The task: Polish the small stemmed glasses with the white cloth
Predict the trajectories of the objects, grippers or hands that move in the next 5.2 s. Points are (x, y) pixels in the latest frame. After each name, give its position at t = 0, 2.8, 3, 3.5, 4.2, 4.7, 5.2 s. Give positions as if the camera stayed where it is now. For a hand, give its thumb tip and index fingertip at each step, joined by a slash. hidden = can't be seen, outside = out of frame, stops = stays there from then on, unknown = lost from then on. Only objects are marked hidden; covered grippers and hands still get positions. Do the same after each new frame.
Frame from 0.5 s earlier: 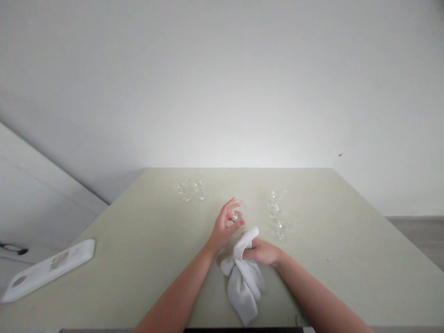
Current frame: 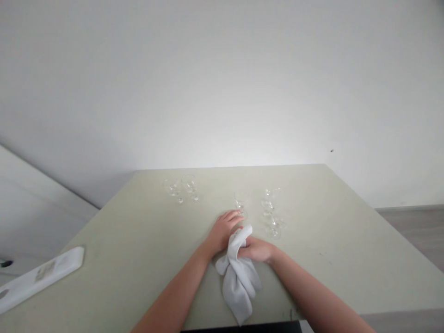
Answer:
white cloth: (238, 274) (248, 229) (243, 235) (244, 241) (244, 234) stops
small clear stemmed glass: (239, 205) (254, 193) stops
small clear stemmed glass: (192, 190) (235, 224) (232, 225) (232, 227) (235, 223) stops
left hand: (241, 228)/(245, 220) (227, 225)/(232, 219) (226, 231)/(229, 224) (223, 224)/(228, 221) (218, 207)/(224, 220) stops
right hand: (233, 258)/(233, 254) (238, 229)/(238, 227) (244, 223)/(242, 223) (241, 225)/(241, 222) (236, 235)/(239, 218) (235, 237)/(239, 217) (236, 232)/(240, 212)

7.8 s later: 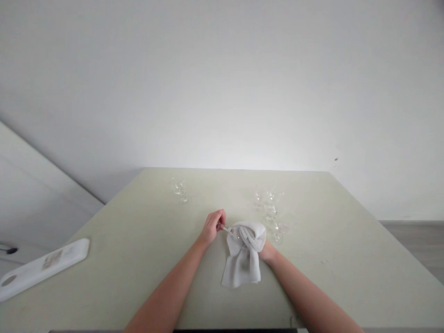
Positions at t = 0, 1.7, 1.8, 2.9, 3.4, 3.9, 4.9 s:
white cloth: (244, 252) hidden (249, 250) hidden (243, 240) (239, 247) (248, 279)
small clear stemmed glass: (234, 234) (241, 229) (241, 225) (240, 229) (231, 219) (235, 224) (241, 219)
left hand: (222, 211)/(223, 226) (233, 232)/(243, 218) (238, 234)/(242, 214) (238, 243)/(243, 221) (221, 219)/(228, 202) (241, 233)/(231, 206) (243, 231)/(240, 226)

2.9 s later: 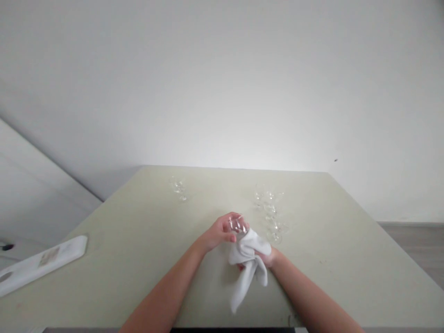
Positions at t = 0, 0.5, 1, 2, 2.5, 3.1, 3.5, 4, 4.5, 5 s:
white cloth: hidden (242, 239) (238, 246) (247, 278) (247, 279) (246, 278) (247, 276) (249, 272) (248, 272) (241, 263)
small clear stemmed glass: (240, 228) (231, 218) (236, 223) (241, 218) (253, 216) (260, 214) stops
small clear stemmed glass: (180, 189) (180, 189) (180, 189) (180, 189) (180, 189) (180, 189) (180, 189) (180, 189) (179, 193) (204, 206)
left hand: (238, 242)/(243, 220) (220, 219)/(227, 202) (240, 233)/(231, 205) (243, 231)/(240, 226) (245, 236)/(253, 230) (247, 238)/(257, 227) (236, 222)/(242, 216) (191, 199)/(159, 192) (193, 195)/(172, 191) (206, 205)/(203, 199)

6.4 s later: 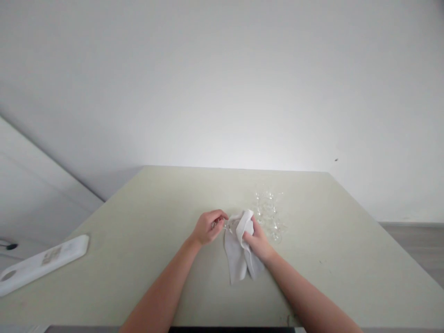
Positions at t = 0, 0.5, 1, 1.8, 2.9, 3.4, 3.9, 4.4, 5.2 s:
white cloth: (241, 246) (242, 247) (247, 249) (245, 250) (239, 243) (238, 242) (236, 247) (243, 259) (246, 258)
small clear stemmed glass: (233, 226) (235, 225) (238, 230) (236, 227) (233, 227) (232, 228) (231, 228) (234, 237) (234, 237)
left hand: (223, 222)/(227, 223) (223, 215)/(223, 220) (225, 219)/(226, 222) (222, 217)/(225, 220) (219, 209)/(219, 222) (218, 209)/(217, 221) (216, 206)/(216, 219) (222, 211)/(220, 226) (221, 213)/(221, 227)
right hand: (241, 230)/(241, 219) (243, 227)/(242, 223) (245, 225)/(243, 223) (243, 226)/(242, 223) (237, 239)/(238, 224) (238, 241)/(235, 223) (239, 233)/(237, 219) (238, 242)/(238, 241) (239, 240)/(248, 242)

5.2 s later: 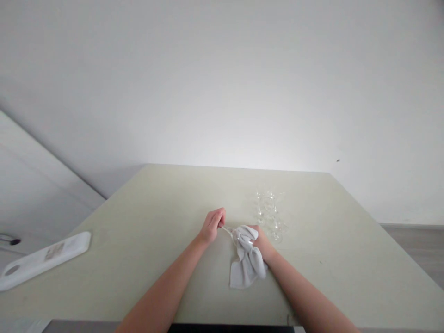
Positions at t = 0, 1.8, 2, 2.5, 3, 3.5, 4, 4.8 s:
white cloth: (246, 257) (242, 252) (244, 255) (240, 250) (247, 263) (250, 264) (253, 270) (243, 233)
small clear stemmed glass: (235, 236) (233, 224) (236, 224) (237, 224) (237, 226) (239, 227) (240, 231) (223, 215)
left hand: (223, 212)/(222, 226) (233, 230)/(236, 220) (231, 229)/(241, 214) (237, 230)/(240, 212) (233, 233)/(241, 213) (233, 233)/(242, 214) (233, 244)/(245, 225) (216, 210)/(220, 197)
right hand: (240, 239)/(248, 241) (236, 246)/(233, 245) (237, 243)/(234, 237) (235, 246)/(234, 240) (237, 247)/(236, 246) (238, 248)/(240, 250) (241, 249)/(243, 263) (239, 229)/(240, 220)

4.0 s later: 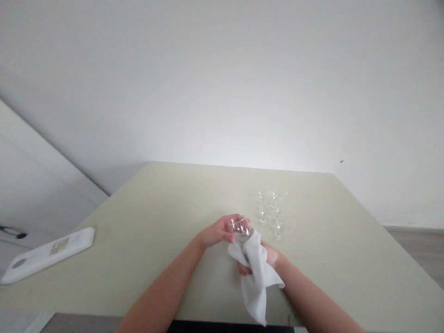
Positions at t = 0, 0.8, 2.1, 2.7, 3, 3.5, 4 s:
white cloth: (255, 269) (245, 232) (244, 290) stops
small clear stemmed glass: (241, 229) (225, 214) (231, 217) (246, 225) (247, 225) (259, 229) (265, 229)
left hand: (235, 243)/(247, 224) (218, 209)/(222, 196) (233, 226)/(230, 202) (251, 235)/(247, 212) (252, 235)/(247, 212) (253, 245)/(256, 245) (253, 242)/(261, 245)
right hand: (243, 248)/(244, 262) (241, 228)/(241, 219) (243, 291)/(238, 287) (244, 298)/(239, 293) (244, 298)/(241, 293) (244, 295)/(239, 293) (243, 293)/(240, 293)

